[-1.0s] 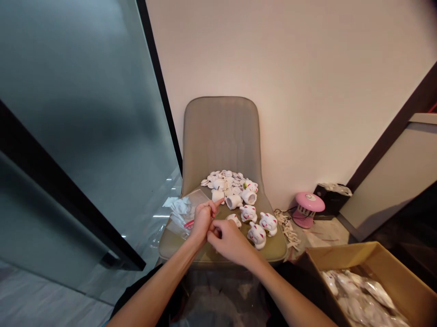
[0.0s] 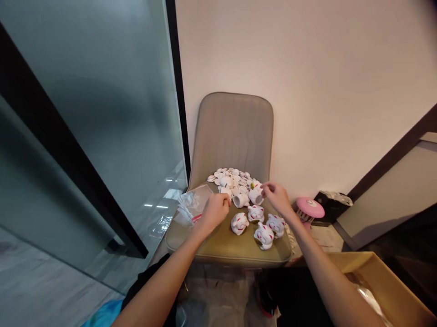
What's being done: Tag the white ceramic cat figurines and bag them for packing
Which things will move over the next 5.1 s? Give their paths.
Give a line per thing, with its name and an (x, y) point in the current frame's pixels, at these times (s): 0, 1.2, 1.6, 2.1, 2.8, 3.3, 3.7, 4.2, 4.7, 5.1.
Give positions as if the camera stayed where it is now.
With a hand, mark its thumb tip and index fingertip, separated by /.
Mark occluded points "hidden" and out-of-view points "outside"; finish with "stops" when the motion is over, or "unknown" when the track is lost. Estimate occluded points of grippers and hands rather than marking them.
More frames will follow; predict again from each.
white ceramic cat figurine: (256, 196) (251, 185) (254, 177) (258, 176) (272, 199) (271, 194) (264, 195) (253, 202) (249, 205) (248, 206)
small round white tag: hidden hidden hidden hidden (216, 175) (215, 167) (251, 197) (249, 203) (247, 204) (244, 205)
left hand: (225, 203)/(232, 208) (234, 213)/(238, 217) (233, 212)/(238, 216) (228, 204)/(232, 207) (215, 178)/(214, 176) (218, 169)/(217, 170) (252, 196)/(247, 195) (247, 201)/(243, 210) (245, 202)/(239, 211) (243, 203)/(238, 212)
right hand: (263, 188)/(259, 190) (254, 178)/(253, 177) (255, 173)/(255, 174) (259, 169)/(257, 172) (277, 187)/(271, 188) (279, 184)/(272, 185) (271, 186)/(265, 185) (259, 191)/(254, 190) (250, 193)/(248, 192) (250, 193)/(247, 194)

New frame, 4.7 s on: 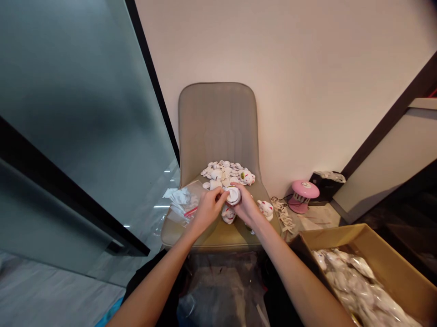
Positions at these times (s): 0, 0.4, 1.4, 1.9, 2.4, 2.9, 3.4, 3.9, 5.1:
white ceramic cat figurine: (234, 195) (233, 196) (228, 191) (227, 191) (225, 187) (236, 186) (236, 189) stops
left hand: (229, 193)/(224, 203) (228, 194)/(224, 203) (230, 199)/(233, 192) (224, 198)/(228, 191) (223, 196)/(228, 187) (235, 204)/(234, 188) (234, 202)/(240, 195) (234, 203)/(232, 190) (237, 203)/(231, 191)
right hand: (234, 184)/(233, 183) (233, 184)/(232, 185) (223, 199)/(217, 187) (224, 199)/(217, 188) (221, 198)/(214, 187) (235, 183)/(233, 176) (238, 182)/(234, 178) (238, 180)/(234, 176) (240, 179)/(237, 178)

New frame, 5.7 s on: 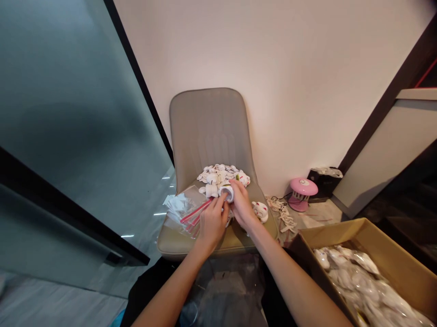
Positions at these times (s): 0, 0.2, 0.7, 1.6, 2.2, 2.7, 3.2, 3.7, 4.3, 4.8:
white ceramic cat figurine: (227, 193) (231, 186) (224, 190) (225, 193) (223, 191) (223, 192) (220, 192) (224, 196) (227, 198) (212, 206)
small round white tag: (225, 194) hidden hidden hidden hidden hidden (213, 198) (214, 202) (216, 206) hidden
left hand: (225, 204)/(228, 193) (227, 205)/(230, 196) (219, 196)/(223, 192) (222, 200)/(221, 202) (219, 199)/(216, 205) (221, 198)/(220, 207) (219, 198)/(220, 207) (213, 204)/(209, 209) (222, 209)/(219, 212) (195, 197)/(199, 206)
right hand: (233, 182)/(230, 180) (229, 185)/(228, 178) (218, 193)/(216, 181) (227, 183)/(225, 182) (223, 185)/(222, 182) (223, 187)/(221, 184) (224, 183)/(222, 181) (229, 185)/(226, 184) (232, 184)/(226, 189) (215, 192)/(207, 196)

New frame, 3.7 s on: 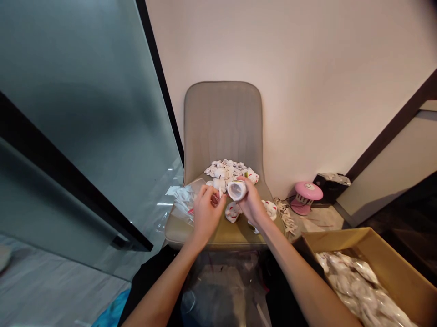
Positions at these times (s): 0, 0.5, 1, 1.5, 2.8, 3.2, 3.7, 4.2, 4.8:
white ceramic cat figurine: (237, 190) (240, 192) (225, 199) (219, 200) (220, 207) (219, 205) (220, 206) (214, 203) (225, 193)
left hand: (227, 196)/(223, 201) (235, 203)/(232, 206) (209, 189)/(212, 198) (226, 198)/(222, 203) (216, 189)/(221, 198) (219, 190)/(220, 197) (223, 189)/(219, 203) (201, 185)/(208, 195) (208, 191)/(209, 195)
right hand: (244, 180)/(239, 178) (246, 179)/(240, 183) (229, 185)/(220, 188) (228, 191)/(217, 194) (225, 192)/(217, 198) (220, 193)/(216, 196) (224, 194)/(218, 199) (212, 208)/(209, 192) (228, 203)/(224, 184)

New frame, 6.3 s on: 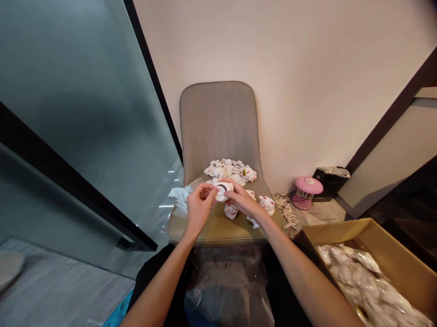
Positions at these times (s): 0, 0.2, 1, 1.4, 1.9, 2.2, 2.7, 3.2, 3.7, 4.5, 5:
left hand: (218, 190)/(216, 190) (217, 189)/(215, 190) (218, 190)/(215, 192) (217, 191)/(214, 193) (220, 194)/(215, 196) (222, 197)/(223, 193) (221, 197)/(218, 201) (220, 195)/(217, 199) (220, 195)/(217, 200) (218, 190)/(221, 186) (218, 194)/(216, 192)
right hand: (225, 194)/(219, 182) (223, 198)/(219, 184) (225, 200)/(219, 186) (225, 203)/(219, 187) (225, 204)/(219, 189) (226, 201)/(221, 186) (225, 200)/(218, 187) (223, 197)/(218, 187) (220, 195)/(217, 188) (224, 190)/(220, 186) unknown

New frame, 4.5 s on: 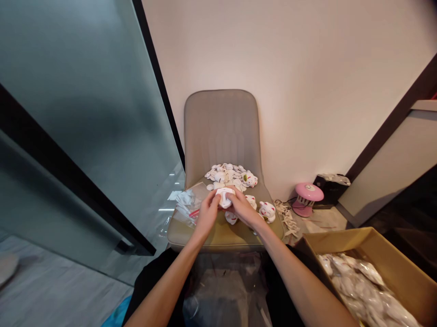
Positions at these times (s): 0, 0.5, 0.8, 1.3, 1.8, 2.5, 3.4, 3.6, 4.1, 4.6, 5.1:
white ceramic cat figurine: (225, 197) (226, 197) (227, 195) (226, 194) (223, 196) (229, 196) (224, 198) (225, 197) (270, 183) (259, 188) hidden
white ceramic cat figurine: (218, 185) (218, 185) (218, 185) (218, 185) (218, 185) (218, 185) (218, 185) (218, 185) (218, 185) (219, 187) (237, 187)
left hand: (220, 194)/(223, 190) (220, 198)/(218, 196) (223, 198)/(220, 195) (223, 199)/(217, 198) (222, 202)/(222, 198) (226, 199)/(226, 195) (224, 202)/(224, 203) (226, 200)/(225, 199) (214, 189)/(213, 185) (215, 192)/(218, 182) (236, 191)/(239, 190)

